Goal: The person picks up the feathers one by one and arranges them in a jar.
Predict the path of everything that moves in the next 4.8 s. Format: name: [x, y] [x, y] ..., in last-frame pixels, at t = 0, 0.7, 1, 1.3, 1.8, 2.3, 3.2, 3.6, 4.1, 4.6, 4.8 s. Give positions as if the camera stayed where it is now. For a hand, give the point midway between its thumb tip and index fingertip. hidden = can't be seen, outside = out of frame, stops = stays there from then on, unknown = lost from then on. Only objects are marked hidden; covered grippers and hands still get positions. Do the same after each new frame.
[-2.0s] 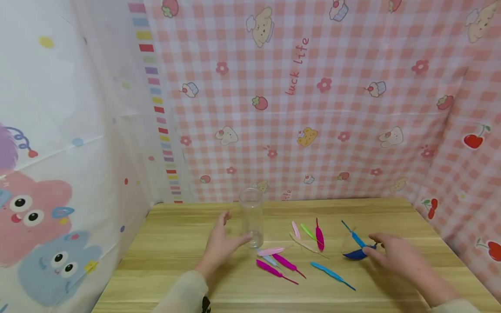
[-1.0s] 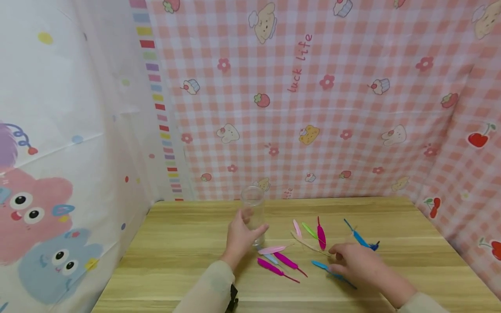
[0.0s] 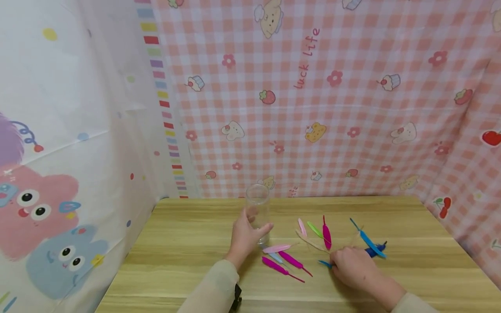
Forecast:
bright blue feather: [327, 264] [312, 212] [308, 199] [298, 181] [267, 170] [264, 195] [259, 229] stops
magenta feather: [294, 262] [294, 262] [294, 262] [294, 262] [294, 262] [294, 262] [294, 262] [294, 262] [287, 258] stops
left hand: [262, 213] [263, 212] [261, 200] [263, 195] stops
right hand: [327, 262] [307, 209] [302, 193] [293, 177] [266, 168] [264, 173] [277, 201] [284, 240] [282, 251] stops

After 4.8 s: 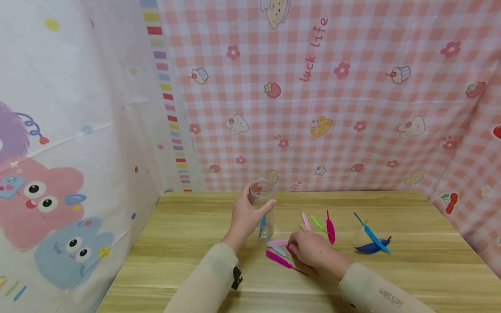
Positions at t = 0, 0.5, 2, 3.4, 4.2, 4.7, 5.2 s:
magenta feather: [290, 250] [290, 250] [288, 177] [261, 225] stops
pale blue feather: [280, 251] [280, 251] [280, 251] [280, 251] [280, 251] [280, 251] [270, 247]
right hand: [285, 246] [286, 249] [291, 177] [281, 200] [281, 240] stops

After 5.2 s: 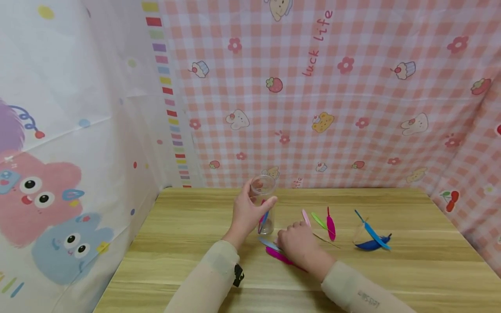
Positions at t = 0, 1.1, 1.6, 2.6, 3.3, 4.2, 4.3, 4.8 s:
pale pink feather: hidden hidden [287, 239] hidden [285, 165] [269, 217] stops
right hand: [279, 238] [281, 238] [285, 220] [280, 234] [285, 163] [283, 188] [283, 199] [274, 255]

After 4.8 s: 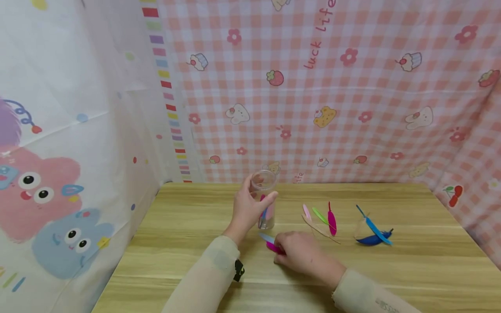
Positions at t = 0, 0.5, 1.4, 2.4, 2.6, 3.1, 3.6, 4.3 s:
magenta feather: [276, 250] [272, 246] [276, 241] [298, 163] [287, 166] [261, 200] stops
right hand: [274, 250] [272, 245] [273, 237] [301, 160] [290, 163] [287, 169] [288, 184] [272, 234]

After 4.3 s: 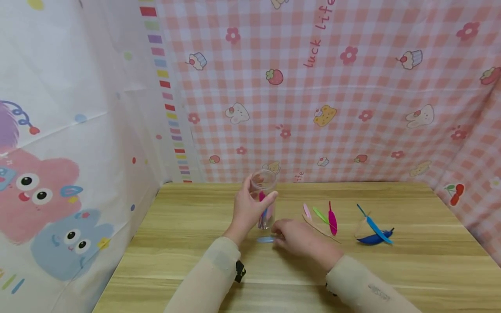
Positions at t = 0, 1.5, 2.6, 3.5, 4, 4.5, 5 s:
pale blue feather: [268, 239] [301, 215] [296, 157] [266, 211] hidden hidden hidden
right hand: [272, 234] [295, 221] [286, 163] [280, 177] [311, 195] [339, 213] [378, 224]

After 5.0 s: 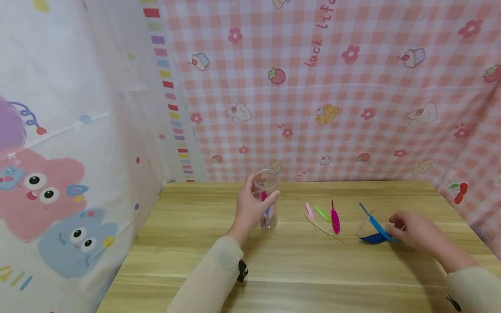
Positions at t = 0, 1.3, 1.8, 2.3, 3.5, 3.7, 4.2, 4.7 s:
bright blue feather: [377, 226] [390, 215] [357, 188] [294, 158] [268, 212] hidden hidden hidden
tan feather: [362, 226] [362, 226] [362, 226] [362, 226] [362, 226] [362, 226] [361, 229] [348, 213]
right hand: [380, 223] [401, 217] [368, 188] [310, 156] [316, 182] [338, 199] [356, 226] [349, 225]

